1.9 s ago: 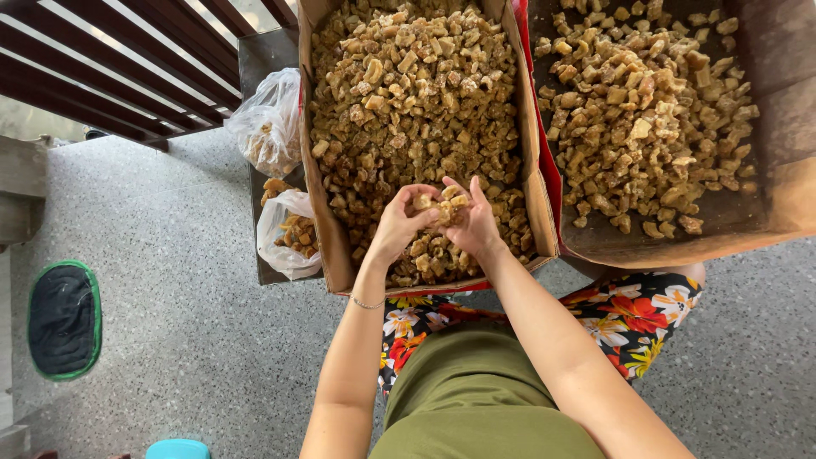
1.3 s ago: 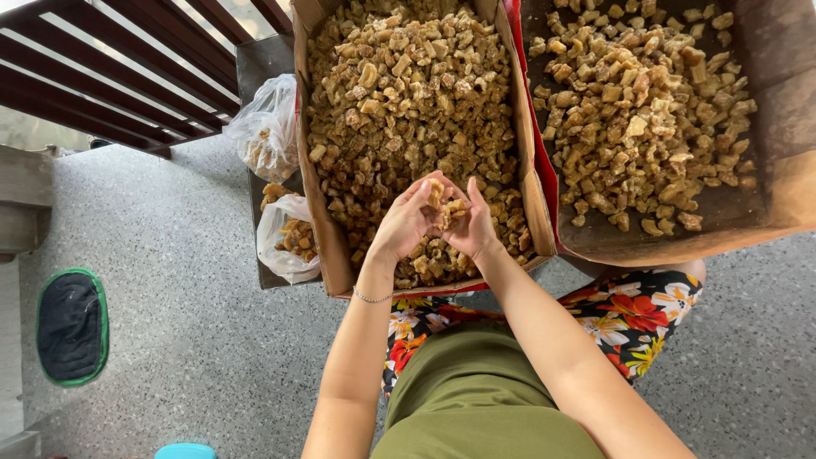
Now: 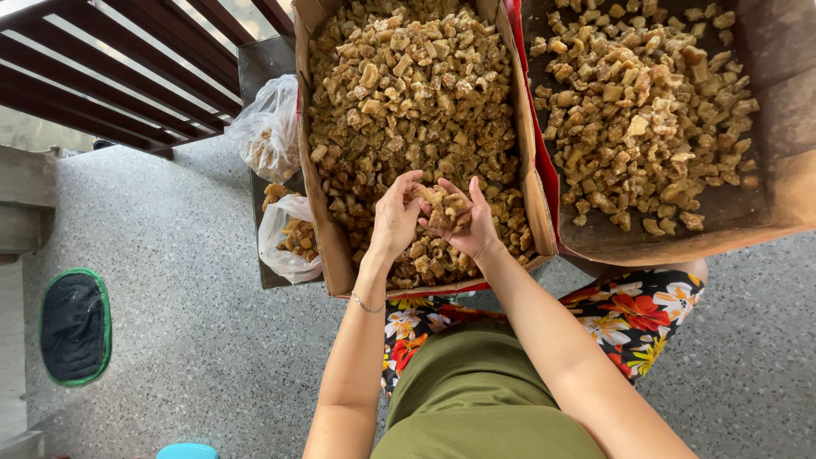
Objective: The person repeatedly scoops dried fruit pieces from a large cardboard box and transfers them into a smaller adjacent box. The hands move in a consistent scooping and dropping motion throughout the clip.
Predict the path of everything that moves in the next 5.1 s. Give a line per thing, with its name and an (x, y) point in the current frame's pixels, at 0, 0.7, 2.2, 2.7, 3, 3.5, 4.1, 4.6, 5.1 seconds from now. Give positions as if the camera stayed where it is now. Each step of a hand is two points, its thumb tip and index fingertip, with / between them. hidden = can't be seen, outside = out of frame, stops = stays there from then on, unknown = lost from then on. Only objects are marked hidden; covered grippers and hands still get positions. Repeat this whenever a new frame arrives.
handful of dried fruit pieces: (445, 208) (459, 201) (451, 209) (452, 213) (449, 215) (451, 208) (603, 85) hidden hidden
handful of dried fruit pieces: hidden hidden (422, 201) (421, 217) (412, 214) (395, 208) (418, 231) (414, 218) (428, 216)
left hand: (419, 199)/(418, 172) (431, 250)/(413, 217) (407, 180)/(430, 180) (422, 196)/(435, 183) (436, 193)/(446, 181) (375, 191)/(395, 186) (405, 217)/(413, 207) (394, 205)/(413, 194) (424, 219)/(409, 169)
right hand: (478, 178)/(440, 181) (472, 184)/(460, 176) (474, 179)/(443, 183) (464, 187)/(441, 181) (468, 181)/(439, 187) (469, 181)/(444, 183) (643, 32)/(636, 49) (452, 174)/(446, 177) (441, 200)/(431, 208)

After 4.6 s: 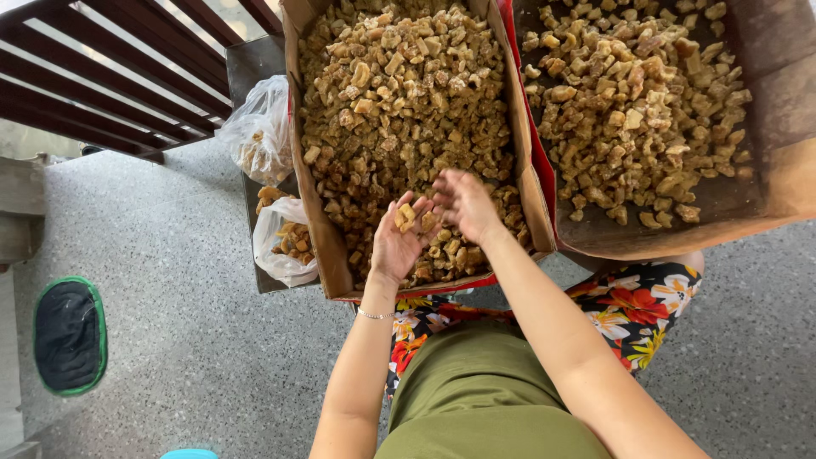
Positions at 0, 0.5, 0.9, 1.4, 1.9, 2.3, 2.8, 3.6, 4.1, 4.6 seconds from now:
handful of dried fruit pieces: (412, 218) (426, 215) (425, 207) (433, 205) (431, 216) (426, 209) (428, 213) (484, 206) (469, 203) (451, 209)
left hand: (391, 204)/(411, 193) (422, 219)/(407, 169) (428, 213)/(412, 194) (410, 206)/(418, 200) (422, 199)/(424, 202) (420, 205)/(414, 201) (414, 206)/(422, 207) (447, 233)/(438, 212) (452, 252)/(441, 220) (405, 213)/(408, 197)
right hand: (449, 173)/(443, 176) (439, 199)/(428, 207) (437, 204)/(432, 205) (442, 195)/(431, 197) (435, 205)/(424, 212) (425, 211)/(425, 216) (430, 211)/(426, 219) (507, 183)/(491, 189) (485, 179)/(471, 182) (470, 180)/(446, 182)

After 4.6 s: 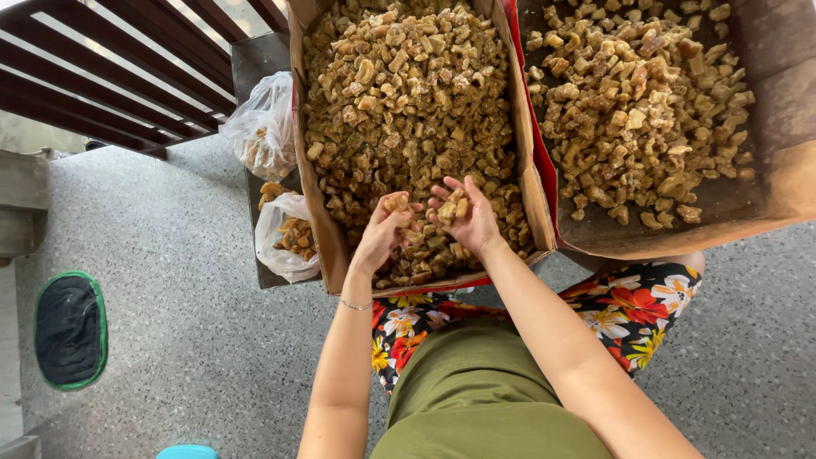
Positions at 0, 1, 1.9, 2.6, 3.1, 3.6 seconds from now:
left hand: (405, 211)/(408, 194) (429, 195)/(419, 192) (442, 199)/(447, 185) (425, 187)/(433, 168) (440, 187)/(436, 165) (422, 233)/(417, 207)
right hand: (471, 178)/(447, 180) (444, 194)/(436, 195) (490, 174)/(446, 176) (465, 180)/(438, 183) (468, 180)/(436, 178) (474, 178)/(446, 172)

